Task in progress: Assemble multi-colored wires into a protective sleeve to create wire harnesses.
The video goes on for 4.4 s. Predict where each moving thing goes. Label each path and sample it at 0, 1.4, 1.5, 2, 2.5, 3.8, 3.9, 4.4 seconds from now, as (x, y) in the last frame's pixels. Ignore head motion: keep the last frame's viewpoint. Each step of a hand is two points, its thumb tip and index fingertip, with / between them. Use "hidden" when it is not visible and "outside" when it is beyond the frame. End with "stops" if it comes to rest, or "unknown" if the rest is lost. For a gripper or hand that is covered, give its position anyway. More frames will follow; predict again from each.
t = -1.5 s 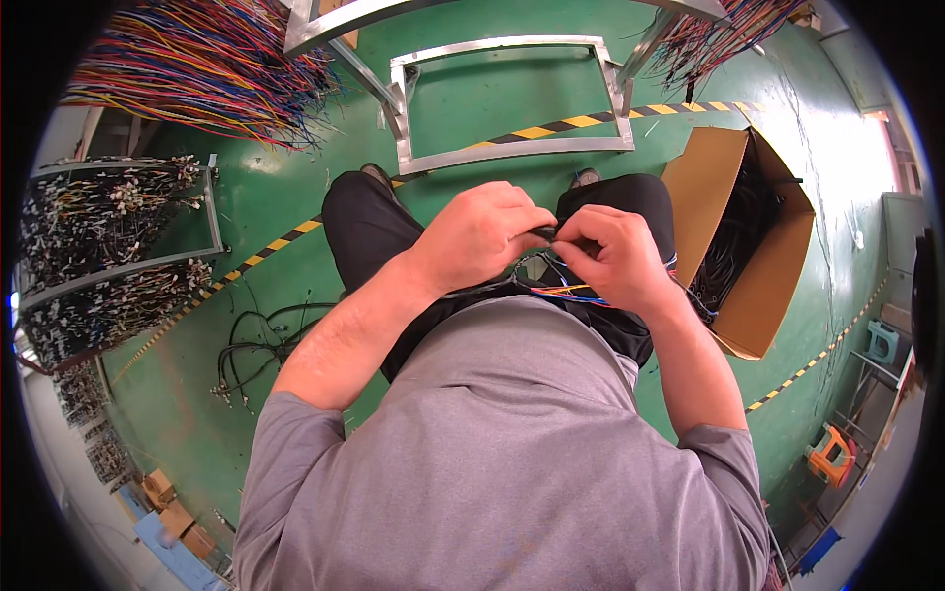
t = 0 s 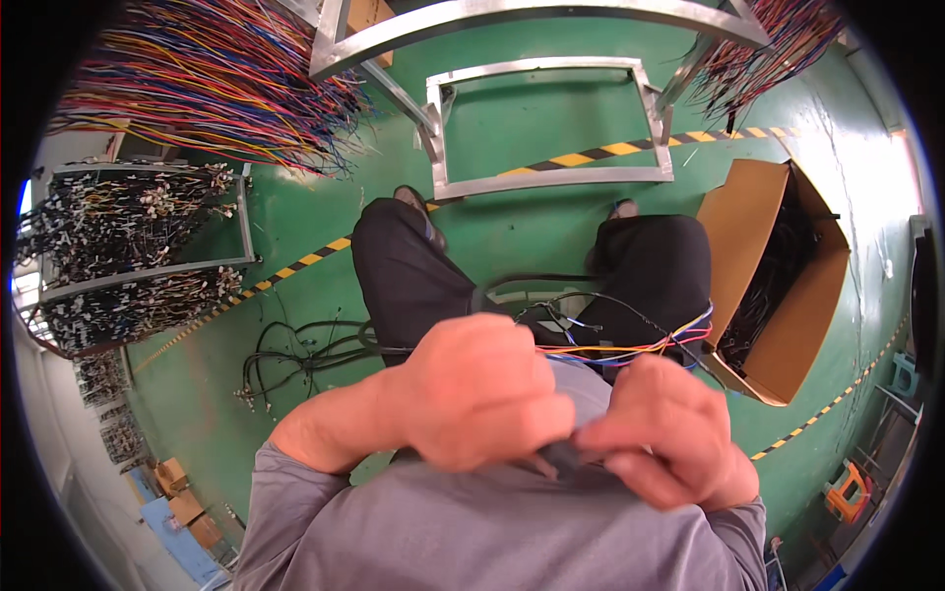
black protective sleeve: (495, 285) (500, 267) (497, 269) (477, 256) (482, 274) (470, 273) (480, 277) (479, 280)
brown wire: (661, 352) (637, 328) (639, 331) (593, 374) (650, 320) (585, 343) (580, 353) (580, 360)
left hand: (552, 449)/(564, 406) (596, 444)/(552, 436) (598, 447)/(554, 439) (549, 400)/(543, 355) (551, 374)/(552, 337) (538, 365)/(538, 330) (545, 371)/(548, 337) (546, 369)/(546, 334)
right hand: (599, 446)/(584, 437) (611, 502)/(612, 487) (611, 503)/(611, 489) (616, 390)/(616, 369) (582, 374)/(581, 364) (589, 354)/(597, 337) (586, 356)/(591, 347) (586, 364)/(590, 359)

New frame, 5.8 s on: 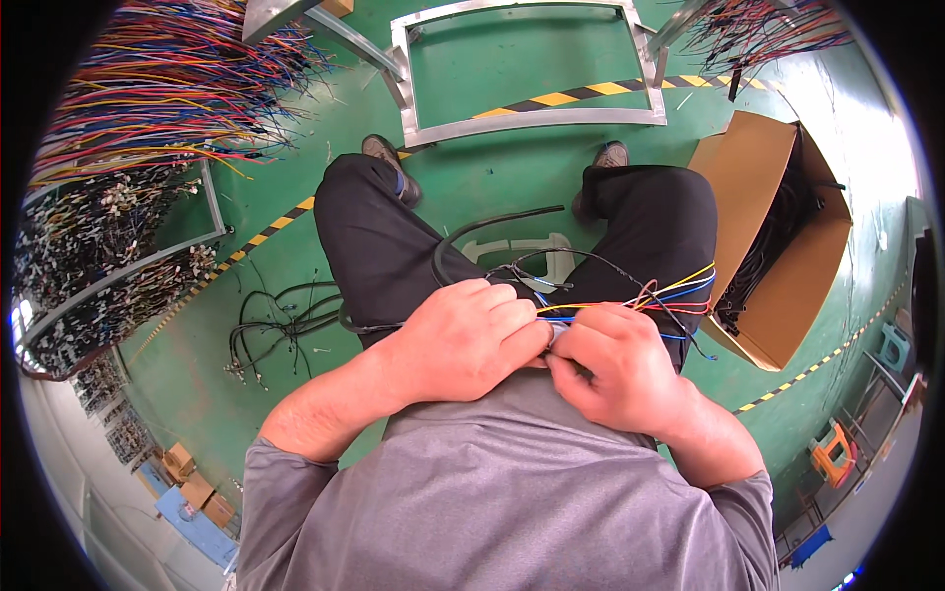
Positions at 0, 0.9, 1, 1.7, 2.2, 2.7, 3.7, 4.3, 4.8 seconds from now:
black protective sleeve: (442, 251) (544, 198) (569, 205) (532, 272) (516, 272) (416, 276) (442, 255) (455, 249) (316, 294)
brown wire: (638, 301) (532, 354) (535, 351) (523, 374) (517, 365) (610, 306) (621, 271) (653, 270) (679, 214)
left hand: (533, 362)/(530, 331) (465, 430)/(480, 391) (450, 418)/(457, 384) (464, 391)/(486, 379) (475, 425)/(476, 382) (468, 366)/(459, 335) (437, 308)/(428, 279) (464, 276)/(454, 239) (175, 307)/(180, 257)
right hand: (565, 361)/(571, 356) (643, 77)/(637, 74) (683, 82)/(673, 74) (636, 256)/(601, 239) (637, 219)/(616, 193) (492, 365)/(478, 312) (669, 292)/(667, 289) (694, 289)/(690, 286) (658, 224)/(635, 204)

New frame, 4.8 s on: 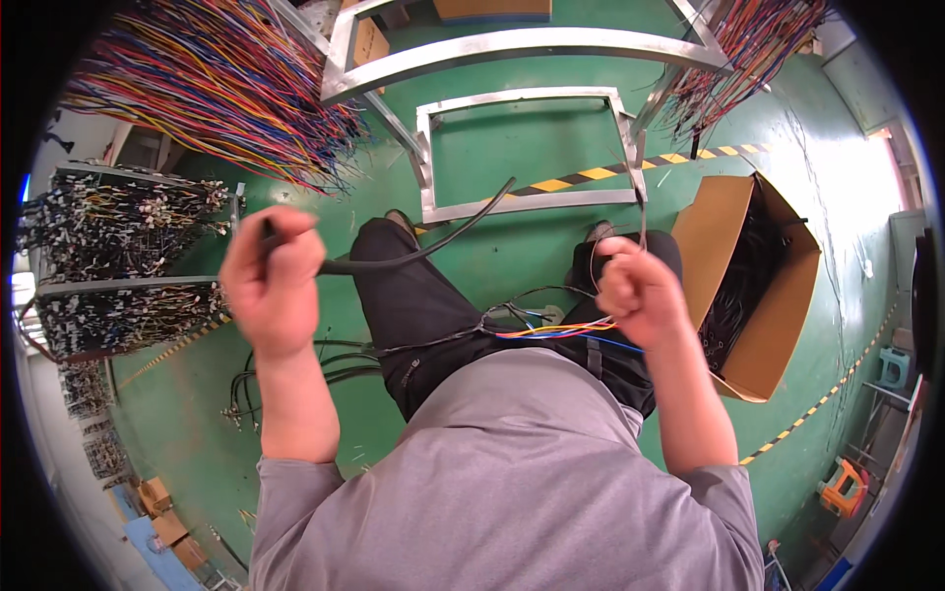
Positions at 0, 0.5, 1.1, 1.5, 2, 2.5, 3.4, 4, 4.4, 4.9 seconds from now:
black protective sleeve: (391, 263) (377, 314) (496, 312) (485, 268) (438, 313) (431, 326) (479, 349) (487, 356) (513, 360) (506, 360)
brown wire: (635, 248) (573, 269) (613, 243) (520, 272) (622, 312) (630, 280) (590, 328) (558, 338) (594, 282) (604, 276)
left hand: (291, 246)/(299, 220) (140, 315)/(150, 291) (322, 277)/(318, 268) (490, 286)/(493, 257) (451, 317)/(457, 307) (443, 335)/(451, 318) (487, 365)/(492, 338) (496, 376)/(498, 353) (508, 376)/(511, 353) (500, 380)/(502, 360)
right hand: (620, 257)/(603, 245) (572, 175)/(555, 169) (539, 280)/(530, 265) (517, 323)/(508, 302) (655, 303)/(634, 301) (680, 280)/(656, 276) (607, 325)/(591, 322) (569, 357)/(560, 327) (546, 370)/(544, 355) (540, 368)/(541, 359)

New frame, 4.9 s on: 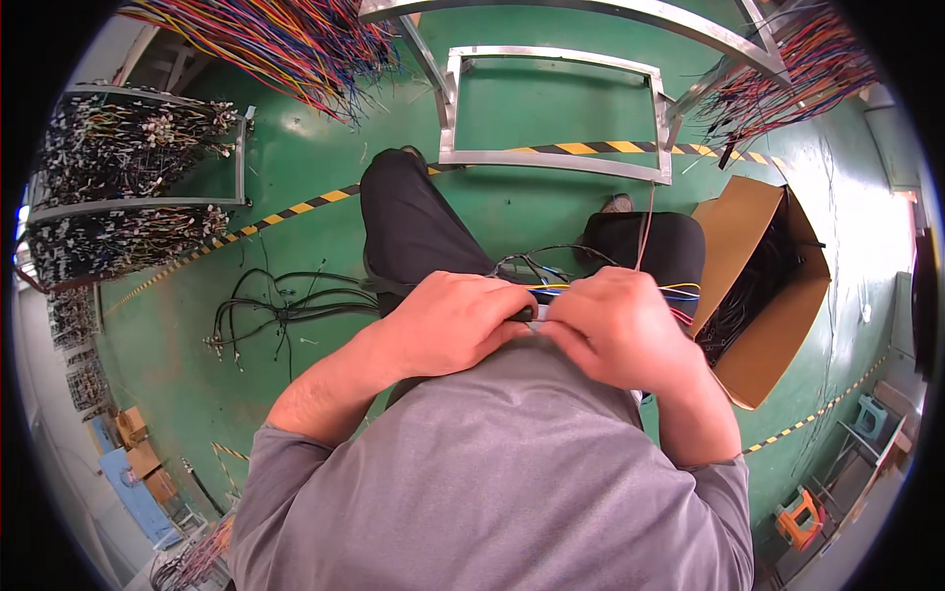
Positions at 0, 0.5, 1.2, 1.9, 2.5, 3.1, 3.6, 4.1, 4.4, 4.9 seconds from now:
black protective sleeve: (524, 313) (503, 301) (518, 311) (525, 315) (534, 320) (519, 310) (522, 302) (520, 318) (532, 320) (535, 314)
brown wire: (644, 244) (605, 286) (608, 253) (596, 250) (621, 245) (576, 306) (576, 298) (547, 302) (544, 331) (683, 367)
left hand: (515, 335)/(520, 313) (507, 320)/(506, 300) (518, 332)/(515, 312) (526, 339)/(521, 315) (533, 341)/(522, 319) (523, 335)/(515, 315) (518, 323)/(514, 304) (522, 339)/(513, 316) (530, 340)/(519, 316) (535, 340)/(522, 316)
right hand: (560, 329)/(564, 318) (585, 316)/(586, 300) (587, 303)/(588, 293) (573, 321)/(578, 306) (555, 333)/(554, 324) (595, 315)/(591, 289) (595, 306)/(594, 292) (573, 318)/(565, 303) (559, 333)/(552, 325) (545, 322)/(553, 312)

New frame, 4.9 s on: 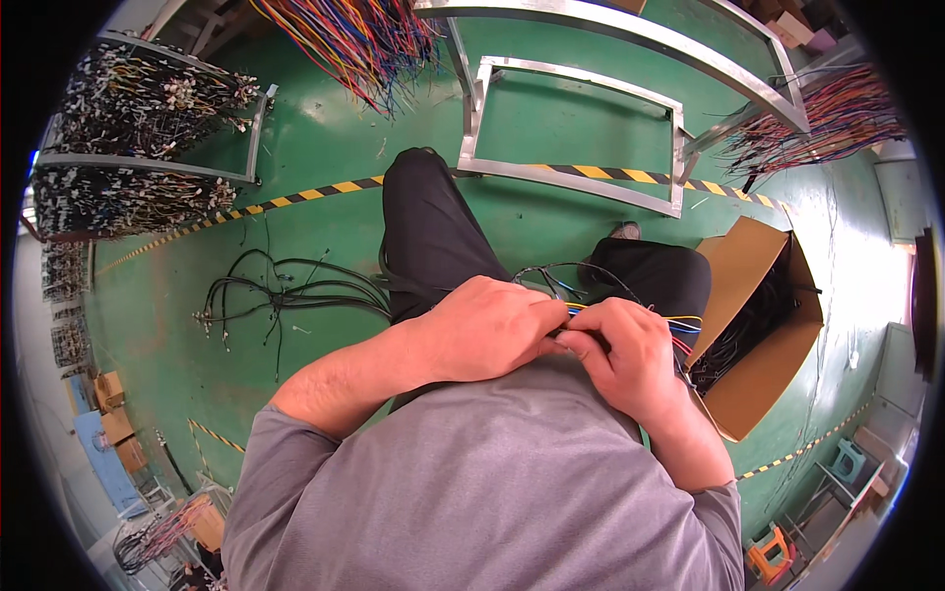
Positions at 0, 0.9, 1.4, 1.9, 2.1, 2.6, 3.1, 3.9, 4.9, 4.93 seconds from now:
black protective sleeve: (558, 329) (568, 327) (565, 305) (564, 312) (558, 306) (560, 312) (564, 316) (565, 323) (530, 292) (514, 288)
brown wire: (694, 392) (702, 393) (585, 310) (577, 312) (587, 311) (575, 316) (582, 322) hidden hidden hidden
left hand: (555, 354)/(545, 330) (557, 337)/(551, 317) (562, 320)/(550, 302) (560, 327)/(554, 308) (558, 329)/(550, 307) (555, 329)/(554, 309) (554, 336)/(560, 313) (557, 337)/(550, 317) (523, 314)/(524, 291) (508, 309)/(510, 286)
right hand: (569, 338)/(579, 329) (587, 331)/(589, 324) (598, 319)/(600, 316) (588, 319)/(587, 315) (600, 318)/(598, 314) (588, 322)/(589, 310) (591, 331)/(593, 328) (580, 332)/(584, 325) (635, 302)/(635, 294) (648, 301)/(648, 293)

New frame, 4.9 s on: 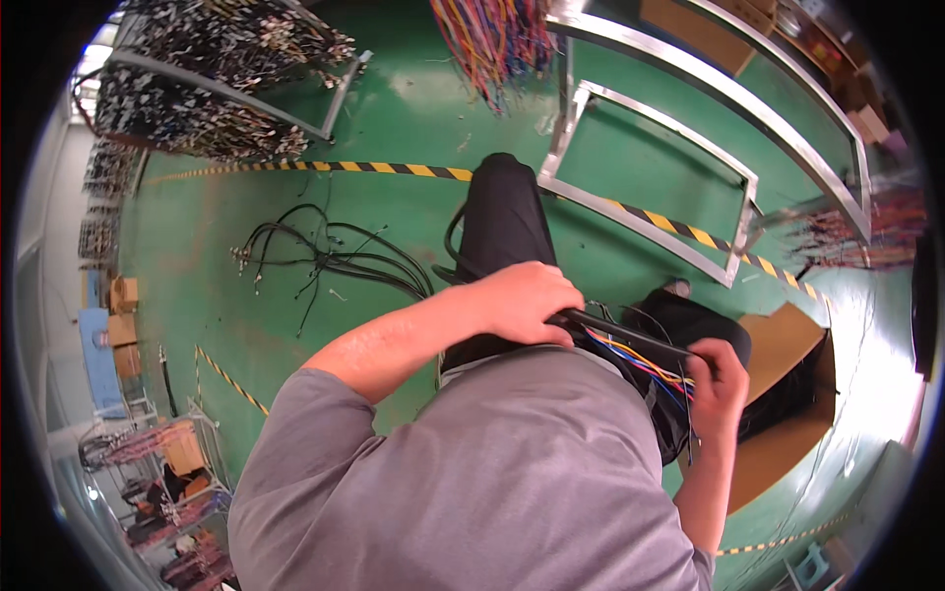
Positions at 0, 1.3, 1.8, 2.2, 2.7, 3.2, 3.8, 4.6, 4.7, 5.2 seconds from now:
black protective sleeve: (576, 316) (541, 323) (530, 314) (535, 317) (536, 317) (545, 323) (563, 336) (530, 315) (522, 308) (520, 309)
left hand: (565, 335)/(572, 314) (432, 185)/(465, 186) (429, 191)/(458, 189) (438, 192)/(469, 192) (441, 190)/(475, 196) (456, 217)/(496, 228) (482, 239)/(515, 251) (467, 165)/(505, 158) (458, 144)/(489, 135) (448, 137)/(465, 138)
right hand: (693, 362)/(695, 355) (706, 421)/(714, 411) (704, 422)/(711, 413) stops

